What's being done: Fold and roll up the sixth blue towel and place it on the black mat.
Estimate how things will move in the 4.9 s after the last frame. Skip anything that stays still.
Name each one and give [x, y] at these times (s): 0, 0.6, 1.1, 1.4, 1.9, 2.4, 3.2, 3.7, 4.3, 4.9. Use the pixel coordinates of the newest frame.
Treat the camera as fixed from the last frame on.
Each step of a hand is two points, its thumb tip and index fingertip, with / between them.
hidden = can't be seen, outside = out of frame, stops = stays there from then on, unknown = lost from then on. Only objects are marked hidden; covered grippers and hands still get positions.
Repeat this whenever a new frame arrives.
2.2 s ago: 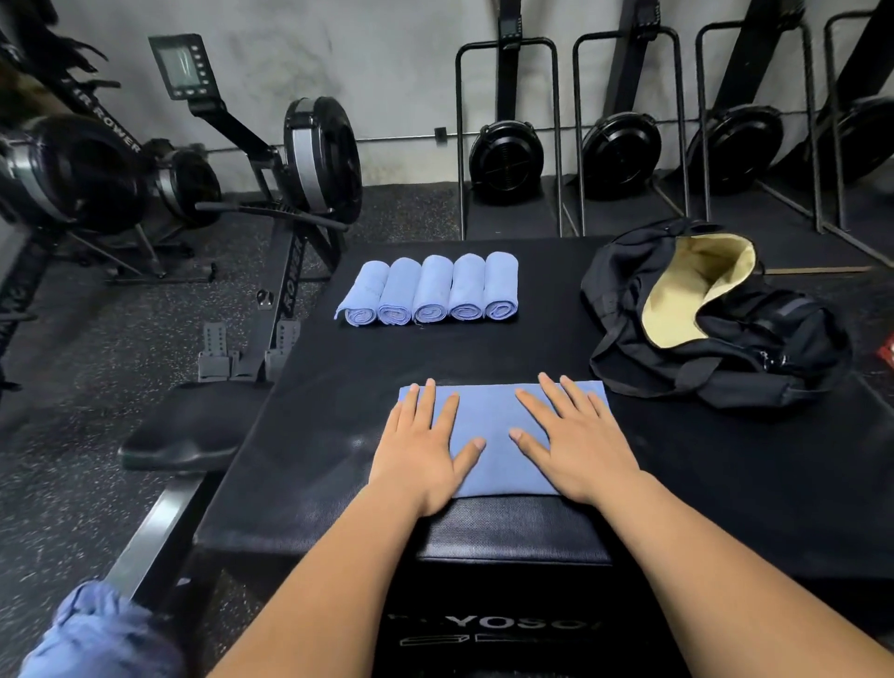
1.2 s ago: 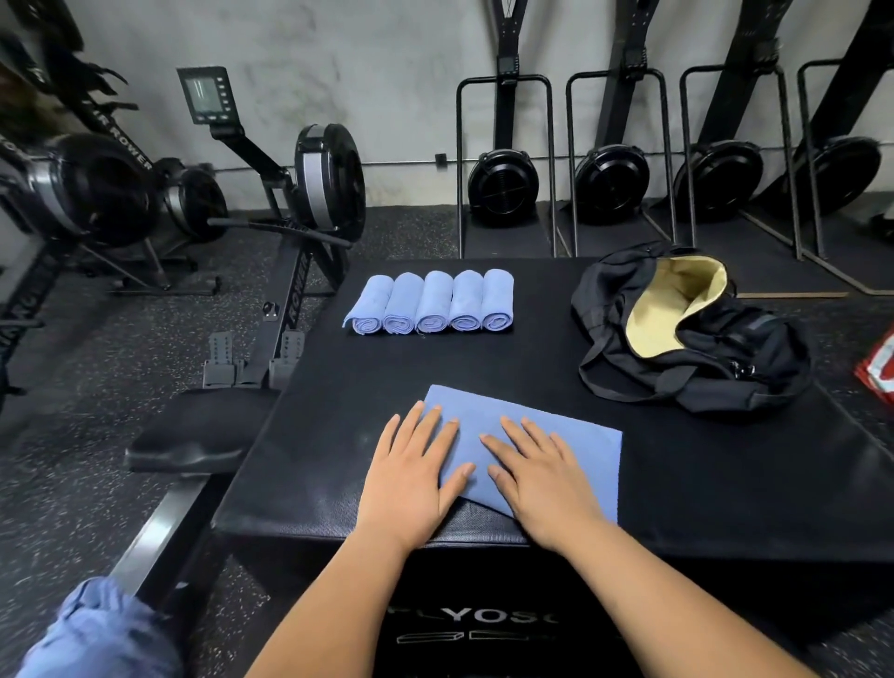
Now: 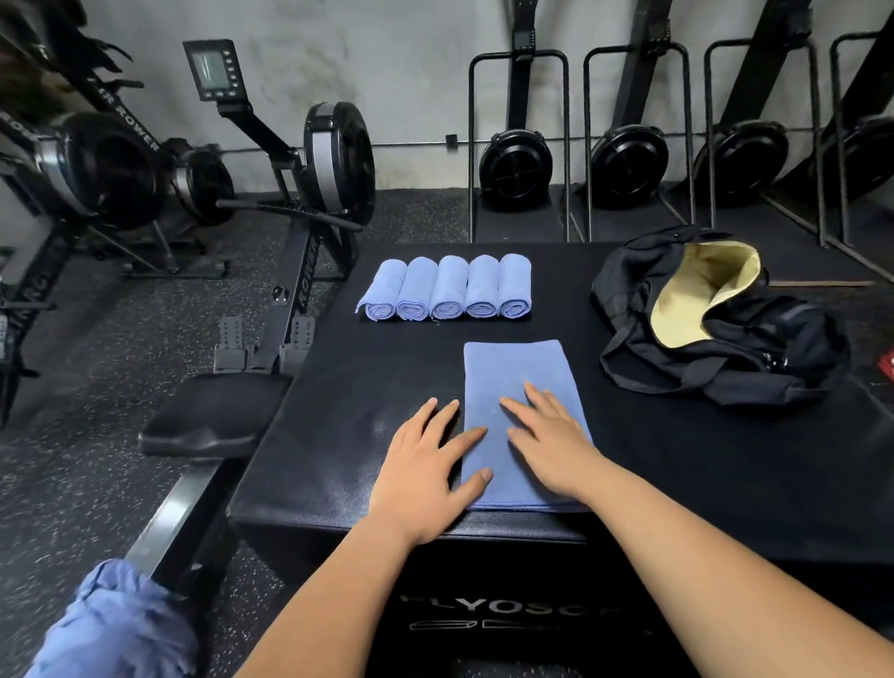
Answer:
left hand: [487, 468]/[480, 424] [482, 468]/[476, 455] [490, 492]/[486, 470] [484, 464]/[473, 464] [478, 456]/[465, 453] [484, 461]/[477, 457] [473, 453]/[472, 457] [473, 447]/[475, 444] [475, 451]/[475, 450] [476, 448]/[479, 438]
right hand: [513, 425]/[504, 394] [554, 512]/[558, 483] [556, 475]/[564, 470] [543, 499]/[555, 476] [577, 457]/[575, 442] [578, 455]/[580, 462] [604, 458]/[599, 456] [604, 461]/[607, 451] [599, 452]/[602, 448] [604, 454]/[602, 440]

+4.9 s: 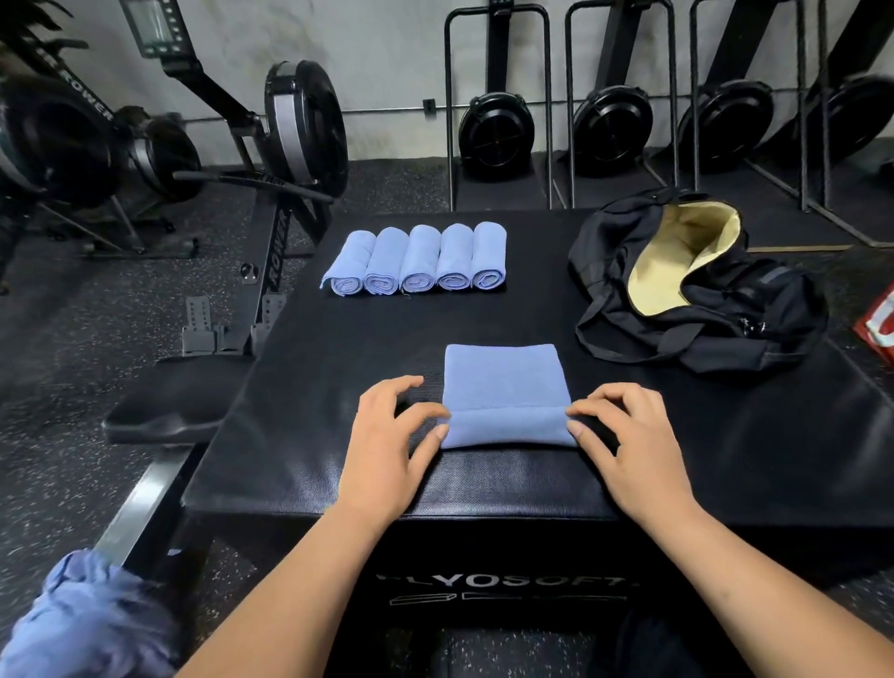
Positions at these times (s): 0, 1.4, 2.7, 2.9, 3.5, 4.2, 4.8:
blue towel: [506, 401] [510, 404] [498, 402] [492, 398] [532, 342] [529, 268] [520, 246]
left hand: [442, 426]/[445, 415] [455, 435]/[448, 396] [473, 421]/[468, 386] [483, 421]/[470, 376] [515, 374]/[517, 342] [497, 316]/[473, 292] [500, 319]/[479, 299]
right hand: [575, 427]/[573, 413] [571, 437]/[570, 395] [518, 431]/[544, 433] [500, 437]/[524, 427] [533, 380]/[547, 350] [537, 292]/[549, 272] [525, 277]/[534, 253]

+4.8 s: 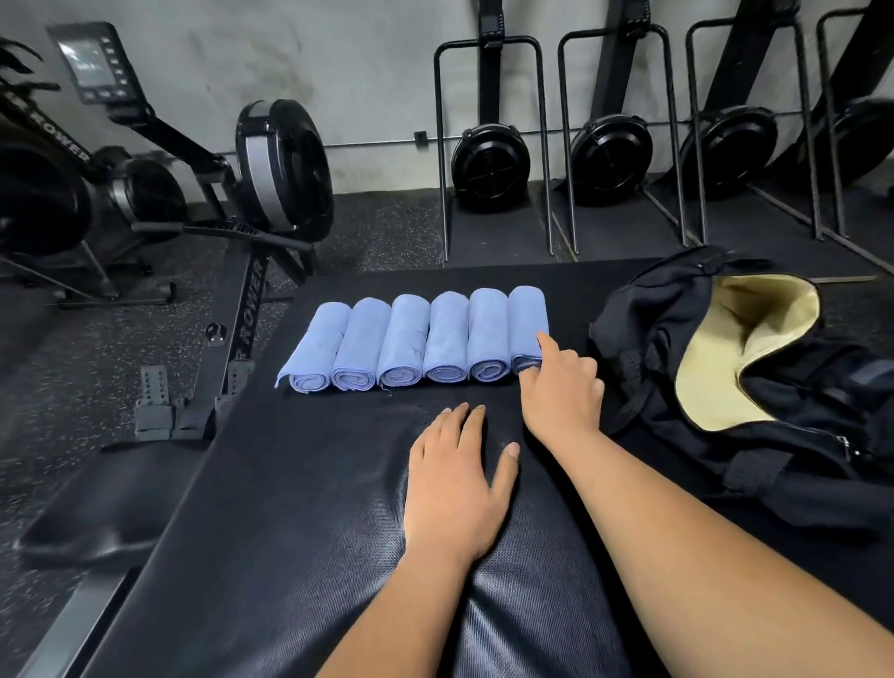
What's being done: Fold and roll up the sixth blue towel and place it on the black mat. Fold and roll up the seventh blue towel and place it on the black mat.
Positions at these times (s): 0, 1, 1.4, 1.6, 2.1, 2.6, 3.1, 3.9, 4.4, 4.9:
left hand: [509, 445]/[479, 406] [309, 515]/[275, 450] outside outside outside outside outside outside outside outside
right hand: [537, 369]/[546, 335] [355, 487]/[390, 414] outside/[49, 624] outside outside outside outside outside outside outside

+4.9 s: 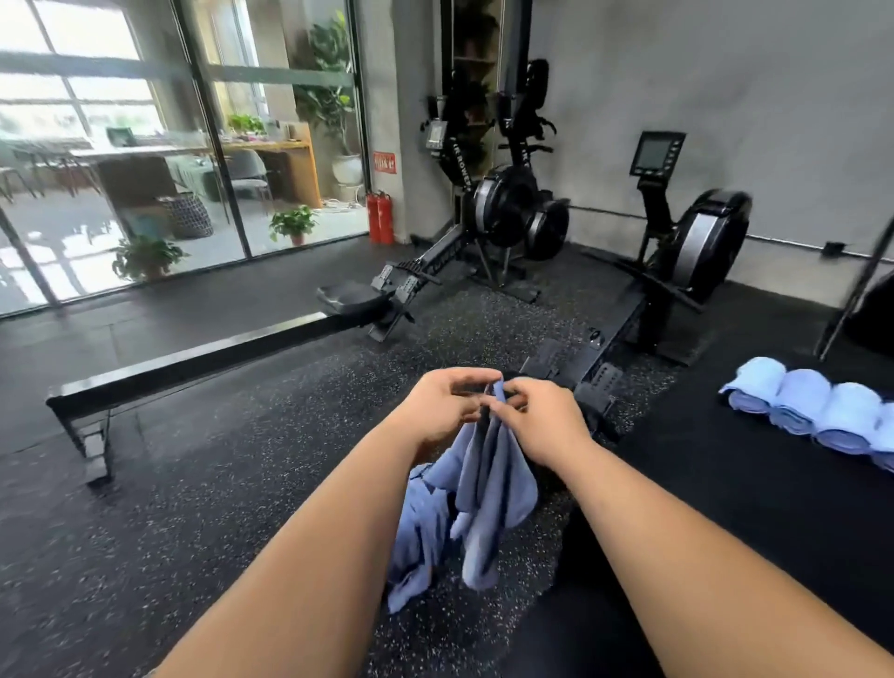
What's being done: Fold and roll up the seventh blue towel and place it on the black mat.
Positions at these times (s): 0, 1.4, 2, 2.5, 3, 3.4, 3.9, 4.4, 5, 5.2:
blue towel with Yoga Fitness print: [493, 482] [799, 584] [876, 596] [890, 608] outside [881, 606] [872, 593] outside outside outside
left hand: [479, 413]/[495, 385] [766, 526]/[776, 514] [803, 515]/[828, 491] [863, 573]/[849, 558] [871, 578]/[847, 550] [877, 573]/[845, 497] [847, 534]/[822, 493] [842, 560]/[840, 560] [869, 636]/[849, 599] outside/[886, 659]
right hand: [486, 398]/[500, 405] [888, 557]/[878, 548] outside outside outside outside outside outside outside outside

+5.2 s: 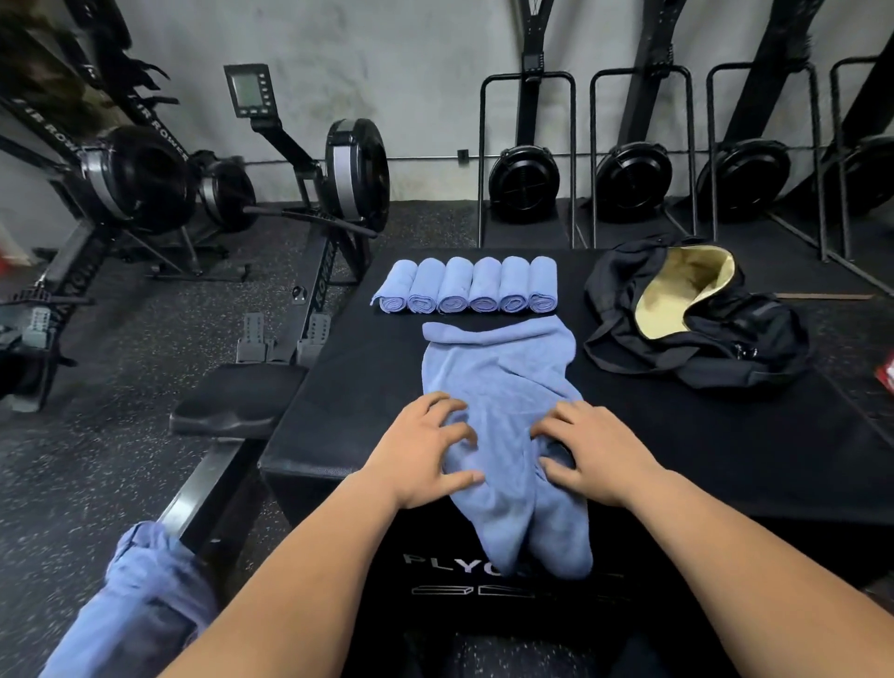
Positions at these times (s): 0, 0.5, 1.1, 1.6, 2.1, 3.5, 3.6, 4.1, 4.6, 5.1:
blue towel with Yoga Fitness print: [506, 433] [507, 432] [492, 415] [484, 408] [494, 404] [506, 384] [505, 385] [502, 397] [508, 441] [509, 424]
left hand: [482, 475]/[470, 448] [451, 424]/[457, 410] [451, 390]/[439, 402] [434, 464]/[432, 441] [442, 455]/[438, 433] [418, 375]/[421, 371] [434, 386]/[437, 372] [438, 419]/[444, 406] [424, 432]/[434, 428] [430, 385]/[437, 380]
right hand: [543, 464]/[537, 440] [546, 421]/[555, 402] [553, 408]/[564, 417] [525, 430]/[540, 441] [559, 446]/[552, 437] [587, 372]/[585, 366] [572, 387]/[565, 367] [568, 411]/[562, 392] [595, 440]/[589, 428] [595, 376]/[596, 380]

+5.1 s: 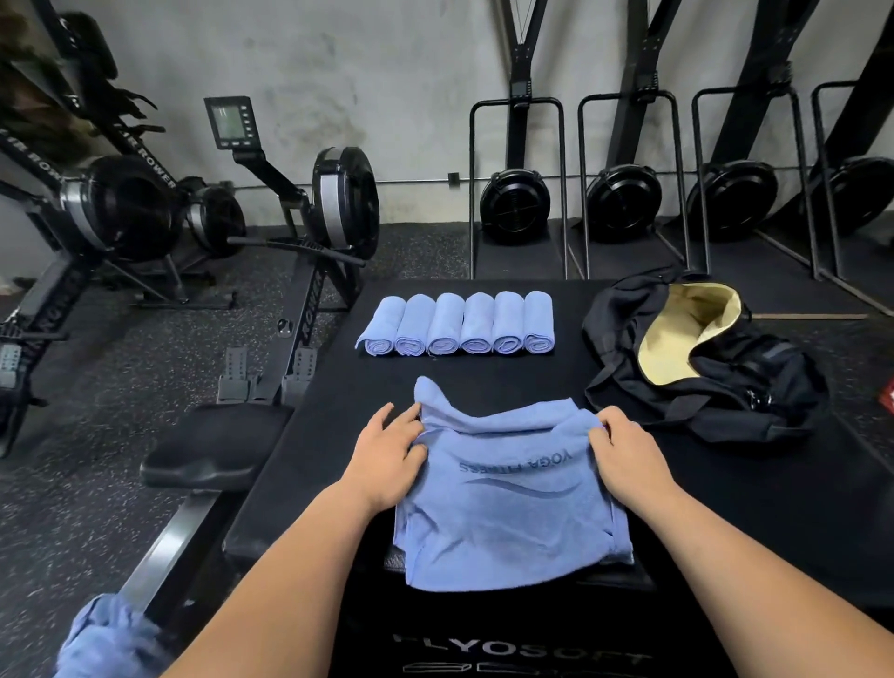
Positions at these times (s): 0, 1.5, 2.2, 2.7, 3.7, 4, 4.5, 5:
blue towel with Yoga Fitness print: [506, 489] [503, 487] [505, 482] [504, 478] [505, 469] [502, 448] [508, 390] [504, 354]
left hand: [418, 446]/[426, 437] [427, 412]/[425, 413] [433, 394]/[429, 398] [428, 397]/[424, 377] [422, 379]/[422, 369] [407, 346]/[396, 353] [381, 281]/[377, 288] [351, 237]/[347, 242]
right hand: [600, 433]/[600, 439] [575, 406]/[577, 408] [578, 399]/[580, 400] [586, 396]/[586, 388] [590, 398]/[590, 389] [606, 350]/[605, 349] [655, 287]/[655, 275] [686, 215]/[680, 216]

